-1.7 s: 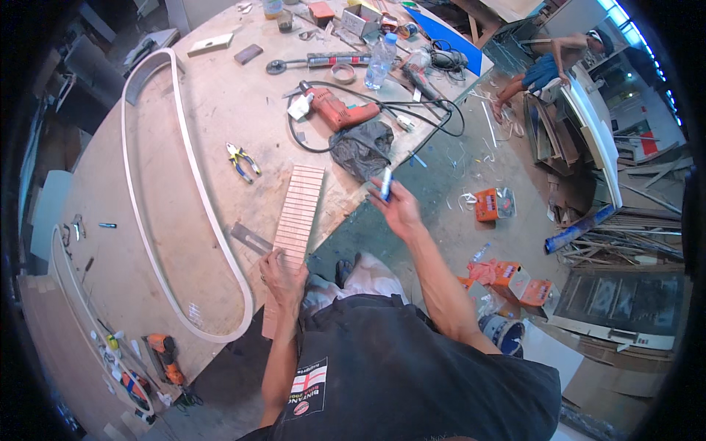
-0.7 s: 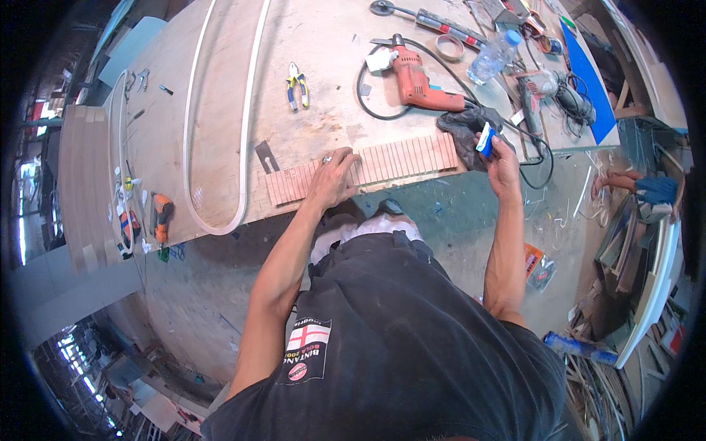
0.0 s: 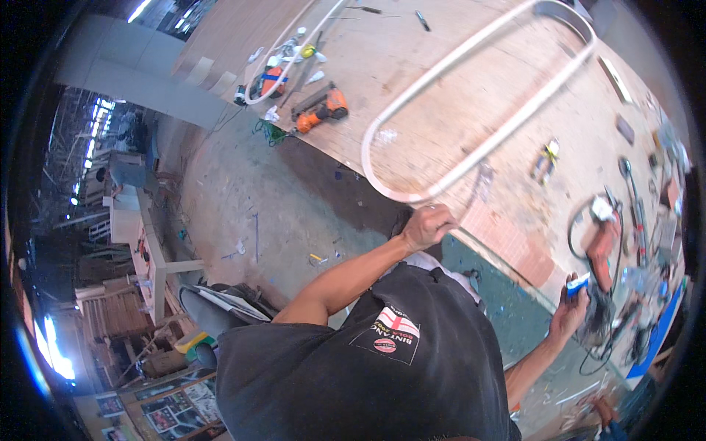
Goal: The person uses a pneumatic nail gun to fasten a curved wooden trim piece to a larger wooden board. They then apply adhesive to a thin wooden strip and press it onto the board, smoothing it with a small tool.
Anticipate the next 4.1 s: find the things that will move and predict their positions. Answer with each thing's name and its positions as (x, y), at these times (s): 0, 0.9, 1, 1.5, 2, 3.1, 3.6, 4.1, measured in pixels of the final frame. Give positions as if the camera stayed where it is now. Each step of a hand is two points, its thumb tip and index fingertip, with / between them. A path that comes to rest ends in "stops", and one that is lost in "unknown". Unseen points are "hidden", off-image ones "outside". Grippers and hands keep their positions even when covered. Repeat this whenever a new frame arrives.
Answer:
small blue glue spreader: (577, 287) (498, 274) (499, 293) (523, 363) (507, 431) (533, 440) (533, 433) (521, 434)
left hand: (451, 229)/(450, 222) (384, 151)/(378, 151) (399, 154)/(395, 154) (465, 200)/(455, 209) (660, 254)/(665, 244) (671, 192)/(673, 181) unknown
right hand: (584, 290)/(582, 279) (507, 280)/(507, 269) (507, 300)/(508, 288) (523, 373)/(528, 361) (506, 438)/(511, 431) (539, 439)/(537, 432) (530, 436)/(533, 432) (520, 439)/(524, 431)

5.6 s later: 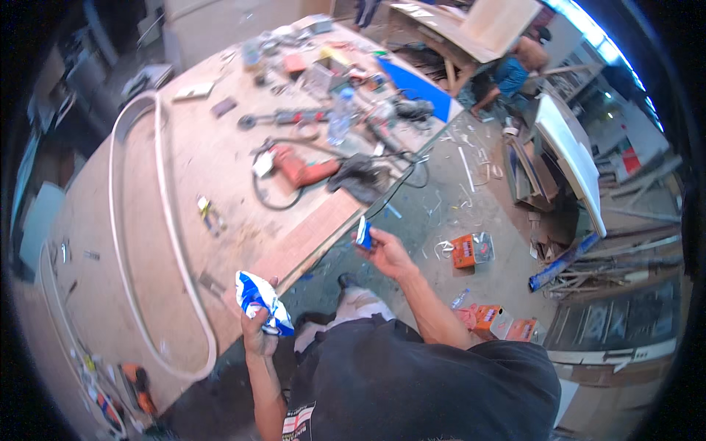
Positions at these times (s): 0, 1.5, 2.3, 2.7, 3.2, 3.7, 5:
small blue glue spreader: (363, 234) (409, 210) (414, 210) (412, 209) (410, 218) (409, 214) (401, 215)
blue and white glue pouch: (263, 303) (305, 230) (319, 216) (323, 212) (316, 220) (278, 258) (241, 304)
left hand: (267, 306)/(260, 280) (315, 237)/(295, 233) (321, 222)/(309, 218) (322, 216)/(311, 217) (312, 225)/(305, 227) (276, 261)/(273, 261) (244, 292)/(244, 295)
right hand: (375, 229)/(364, 228) (416, 207)/(406, 207) (421, 208)/(412, 207) (419, 207)/(410, 205) (417, 215)/(407, 214) (415, 211)/(405, 212) (406, 211)/(396, 211)

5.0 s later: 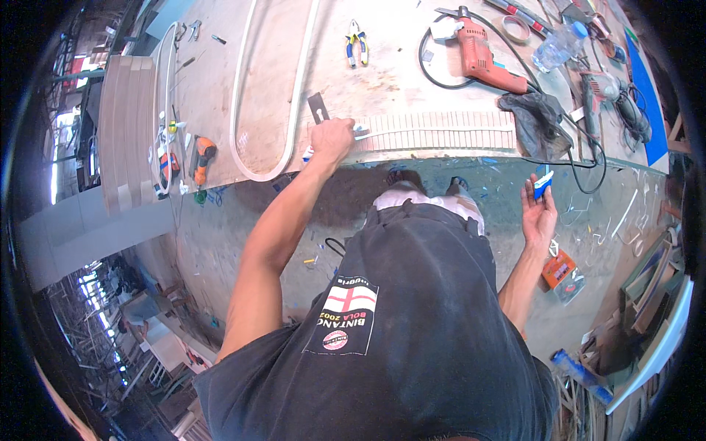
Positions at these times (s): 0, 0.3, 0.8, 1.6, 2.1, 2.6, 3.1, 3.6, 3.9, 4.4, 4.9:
grooved wooden strip: (419, 130) (419, 130) (419, 130) (419, 130) (419, 130) (419, 130) (416, 134) (409, 137) (398, 138) stops
small blue glue spreader: (542, 186) (537, 179) (402, 127) (479, 134) (524, 127) (520, 122) (511, 118) (464, 125) (498, 119) (487, 117) (419, 125)
blue and white glue pouch: (335, 139) (346, 128) (349, 133) (370, 67) (365, 77) stops
left hand: (346, 130)/(346, 131) (356, 127)/(352, 124) (355, 136)/(355, 125) (367, 79)/(368, 59) (342, 118)/(322, 103) (333, 140)/(320, 134) (330, 146)/(340, 140) (321, 152)/(330, 145) (313, 152)/(322, 145) stops
right hand: (549, 188)/(542, 178) (544, 181)/(536, 171) (402, 116)/(403, 128) (482, 133)/(480, 133) (525, 135)/(530, 130) (519, 129)/(525, 126) (506, 126)/(511, 124) (468, 133)/(472, 126) (499, 124)/(503, 119) (487, 124)/(491, 120) (430, 131)/(431, 123)

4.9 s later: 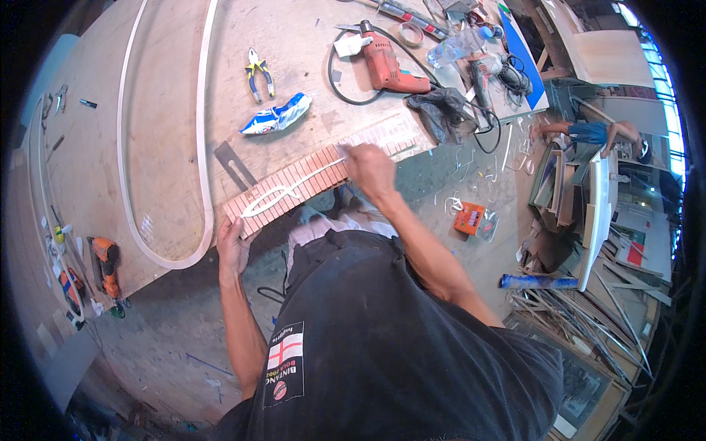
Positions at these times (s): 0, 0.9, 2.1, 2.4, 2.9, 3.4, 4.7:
grooved wooden strip: (322, 170) (322, 169) (331, 165) (331, 166) (331, 165) (331, 167) (339, 169)
small blue glue spreader: (342, 151) (381, 165) (375, 149) (371, 144) (301, 189) (377, 147) (314, 165)
left hand: (238, 218)/(243, 206) (236, 212)/(250, 201) (233, 207)/(259, 194) (239, 206)/(261, 192) (242, 206)/(265, 192) (243, 205)/(265, 189) (253, 208)/(275, 198)
right hand: (356, 154)/(353, 146) (392, 167)/(391, 159) (383, 158)/(379, 147) (378, 146)/(381, 150) (311, 199)/(308, 191) (382, 155)/(381, 148) (324, 168)/(327, 162)

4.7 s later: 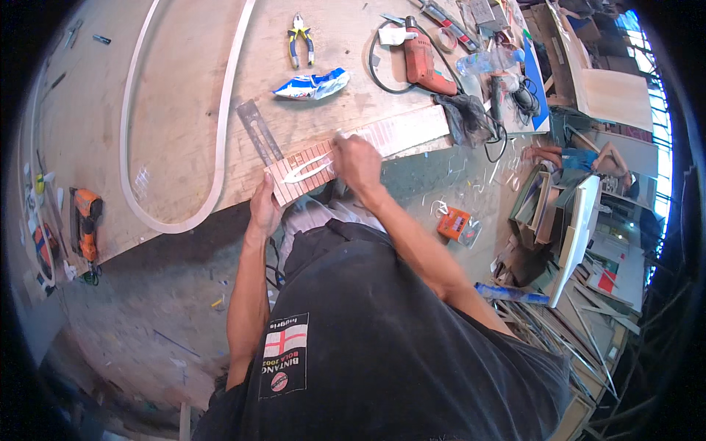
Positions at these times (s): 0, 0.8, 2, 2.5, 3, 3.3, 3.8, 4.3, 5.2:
small blue glue spreader: (336, 139) (339, 152) (381, 139) (358, 154) (374, 131) (375, 134) (355, 140) (307, 180) (341, 160)
left hand: (266, 173)/(289, 167) (267, 170)/(290, 163) (265, 168)/(287, 160) (260, 167)/(280, 159) (271, 164)/(292, 157) (277, 166)/(299, 160) stops
right hand: (348, 144)/(349, 139) (346, 160)/(345, 152) (383, 150)/(380, 141) (367, 162)/(363, 157) (381, 139)/(378, 132) (380, 137)/(379, 131) (353, 147)/(354, 139) (315, 190)/(312, 182) (344, 170)/(342, 161)

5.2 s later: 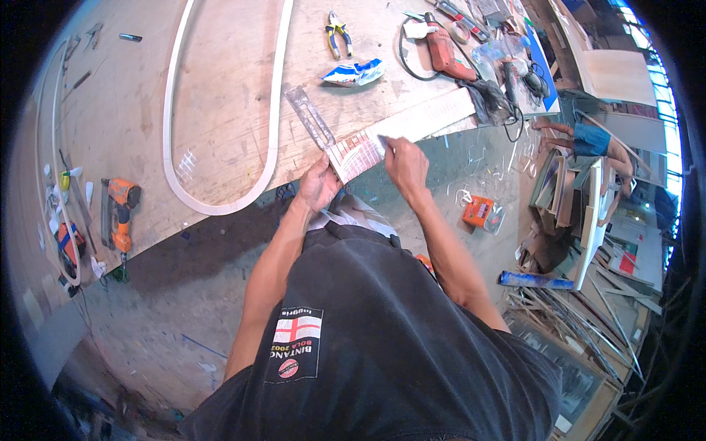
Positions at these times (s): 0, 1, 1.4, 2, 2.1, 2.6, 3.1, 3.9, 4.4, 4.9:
small blue glue spreader: (384, 142) (393, 132) (345, 146) (362, 151) (344, 157) (345, 162) (362, 143) (357, 143) (360, 146) (403, 139)
right hand: (388, 151)/(385, 144) (395, 137)/(395, 134) (359, 149)/(358, 146) (364, 154)/(366, 150) (347, 157)/(351, 155) (351, 166)/(350, 159) (365, 151)/(364, 143) (357, 150)/(357, 142) (364, 151)/(365, 146) (408, 147)/(408, 141)

